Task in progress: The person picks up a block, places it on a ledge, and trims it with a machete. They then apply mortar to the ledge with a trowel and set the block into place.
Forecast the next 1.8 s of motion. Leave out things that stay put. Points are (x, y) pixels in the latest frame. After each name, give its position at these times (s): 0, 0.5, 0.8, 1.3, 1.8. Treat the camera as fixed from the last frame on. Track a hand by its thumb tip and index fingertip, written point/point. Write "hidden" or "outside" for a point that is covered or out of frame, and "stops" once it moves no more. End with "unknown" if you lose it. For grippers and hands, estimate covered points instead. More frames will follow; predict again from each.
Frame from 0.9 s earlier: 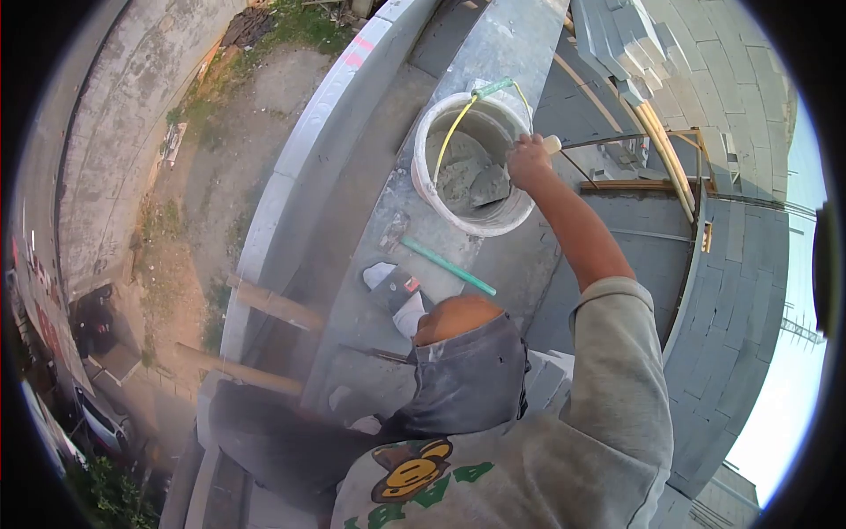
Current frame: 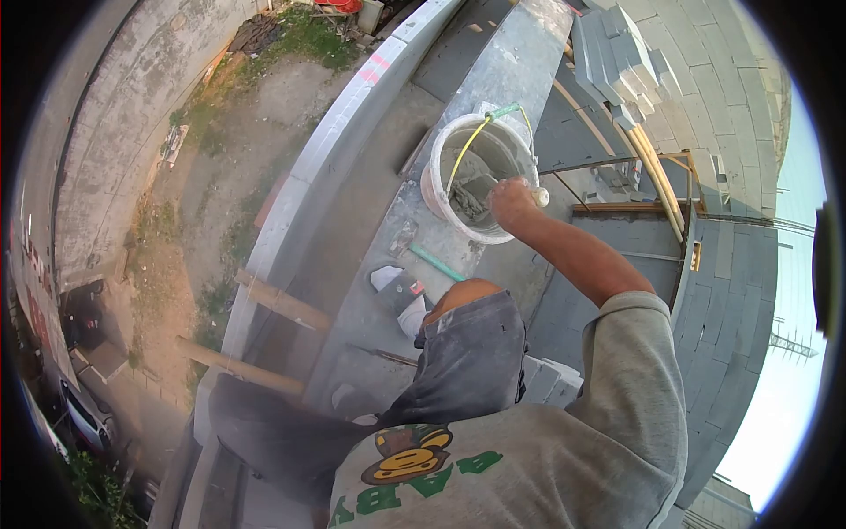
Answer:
metal mortar trowel: (485, 190) (482, 186) (490, 191) (491, 151) (199, 306)
white lightweight concrete block: hidden hidden hidden (340, 482) (320, 460)
right hand: (499, 207)/(500, 204) (527, 199)/(521, 190) (520, 230)/(519, 220) (549, 218)/(545, 207) (228, 286)/(215, 276)

